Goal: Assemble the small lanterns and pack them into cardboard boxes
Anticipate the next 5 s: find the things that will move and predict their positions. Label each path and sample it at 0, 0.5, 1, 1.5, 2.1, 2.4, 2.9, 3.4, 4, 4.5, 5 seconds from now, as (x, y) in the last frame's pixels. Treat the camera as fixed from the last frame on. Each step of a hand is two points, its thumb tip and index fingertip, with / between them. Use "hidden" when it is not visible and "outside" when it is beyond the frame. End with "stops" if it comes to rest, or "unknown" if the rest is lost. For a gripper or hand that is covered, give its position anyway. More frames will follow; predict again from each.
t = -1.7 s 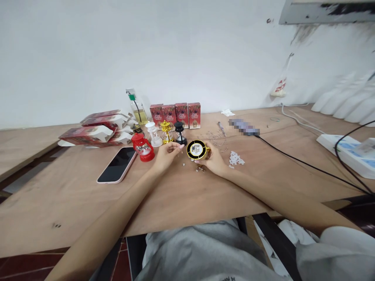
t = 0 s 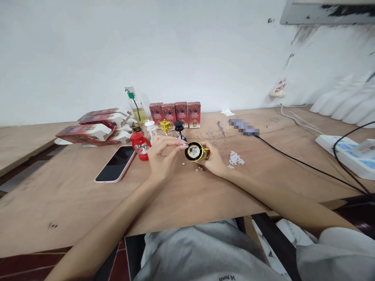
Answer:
gold mini lantern with black underside: (196, 152) (196, 153) (196, 153) (197, 150) (196, 150) (196, 150) (196, 150) (197, 150) (199, 147) stops
silver button battery: (187, 144) (192, 149) (193, 150) hidden hidden hidden hidden hidden hidden hidden hidden
left hand: (185, 144)/(183, 144) (189, 149)/(192, 149) (190, 150)/(191, 149) (187, 155)/(181, 157) (185, 160)/(183, 160) (182, 161)/(181, 161) (180, 162)/(177, 162) (177, 163)/(174, 162) (188, 157)/(183, 155) (195, 159)/(189, 156) (194, 159)/(188, 156)

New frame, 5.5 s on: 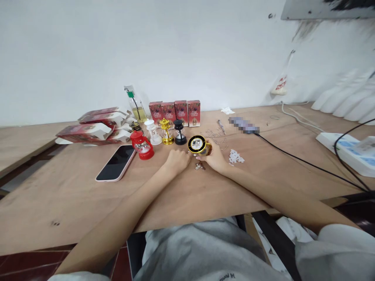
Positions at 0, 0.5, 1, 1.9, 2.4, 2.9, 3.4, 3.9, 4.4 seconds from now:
silver button battery: hidden hidden (189, 154) (182, 142) (181, 142) (190, 142) (194, 146) stops
left hand: (189, 156)/(188, 157) (194, 155)/(185, 153) (187, 154)/(185, 155) (178, 141)/(180, 142) (177, 141)/(178, 140) (190, 141)/(187, 141) (192, 146)/(194, 146) (192, 150)/(194, 148) (192, 150)/(195, 146)

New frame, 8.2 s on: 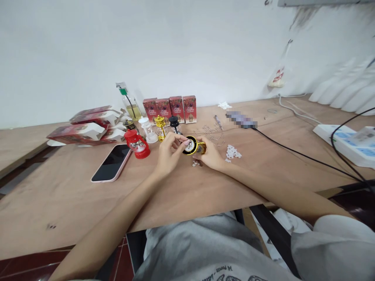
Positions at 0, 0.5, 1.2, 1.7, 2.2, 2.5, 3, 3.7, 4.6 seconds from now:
gold mini lantern with black underside: (193, 146) (194, 145) (193, 146) (191, 149) (198, 137) (234, 114) (216, 124) (196, 144) (196, 145)
white plastic battery cover: (228, 160) (228, 160) (228, 160) (228, 160) (228, 160) (228, 160) (217, 162) (182, 139) (189, 143)
left hand: (188, 141)/(187, 141) (189, 142)/(189, 142) (191, 142)/(185, 141) (194, 146)/(195, 141) (184, 137)/(188, 133) (217, 161)/(219, 157) (224, 168)/(217, 161) (188, 138)/(180, 138) (189, 141)/(190, 136)
right hand: (194, 156)/(193, 142) (194, 156)/(193, 143) (194, 156)/(193, 143) (193, 157)/(191, 144) (199, 144)/(201, 132) (226, 124)/(235, 116) (209, 132)/(217, 123) (195, 154)/(195, 140) (194, 154)/(194, 141)

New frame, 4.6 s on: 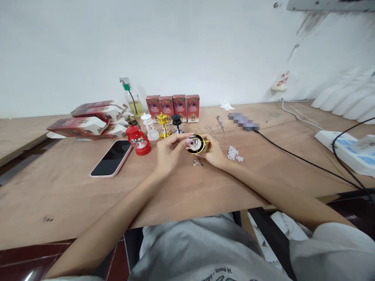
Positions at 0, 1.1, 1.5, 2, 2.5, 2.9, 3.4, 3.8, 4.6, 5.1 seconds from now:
gold mini lantern with black underside: (198, 144) (197, 145) (197, 145) (196, 144) (197, 150) (201, 147) (191, 135) (182, 129) (184, 131) (183, 132)
white plastic battery cover: (192, 142) (195, 145) (195, 145) (194, 143) (194, 151) (198, 154) (189, 146) (181, 140) stops
left hand: (192, 140)/(192, 135) (192, 148)/(196, 146) (192, 148)/(195, 146) (196, 146)/(189, 135) (201, 154)/(198, 143) (199, 153)/(203, 140) (191, 150)/(192, 133) (184, 143)/(182, 128) stops
right hand: (195, 154)/(196, 140) (196, 155)/(196, 141) (196, 155)/(196, 141) (194, 155)/(196, 142) (201, 151)/(196, 141) (203, 142)/(202, 130) (206, 140)/(208, 122) (207, 143)/(203, 139) (205, 142)/(210, 142) (205, 143)/(208, 143)

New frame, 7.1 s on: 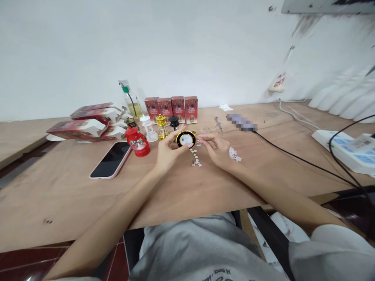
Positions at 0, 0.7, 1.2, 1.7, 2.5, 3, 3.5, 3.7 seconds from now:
gold mini lantern with black underside: (185, 140) (182, 143) (182, 145) (180, 146) (179, 146) (179, 146) (181, 145) (183, 145)
white plastic battery cover: (186, 140) (189, 145) (189, 146) (188, 148) (190, 150) hidden hidden hidden
tiny lantern fastener: (197, 138) (194, 144) (193, 146) (192, 149) hidden hidden hidden hidden
left hand: (193, 144)/(186, 128) (191, 148)/(187, 133) (191, 149)/(186, 135) (189, 151)/(188, 140) (187, 154)/(189, 140) (187, 155)/(190, 141) (190, 154)/(192, 140) (192, 154)/(194, 143)
right hand: (202, 142)/(199, 138) (202, 146)/(198, 153) (200, 147)/(196, 150) (199, 150)/(191, 151) (198, 151)/(189, 149) (195, 151)/(191, 147) (193, 152)/(192, 146) (193, 153)/(195, 149)

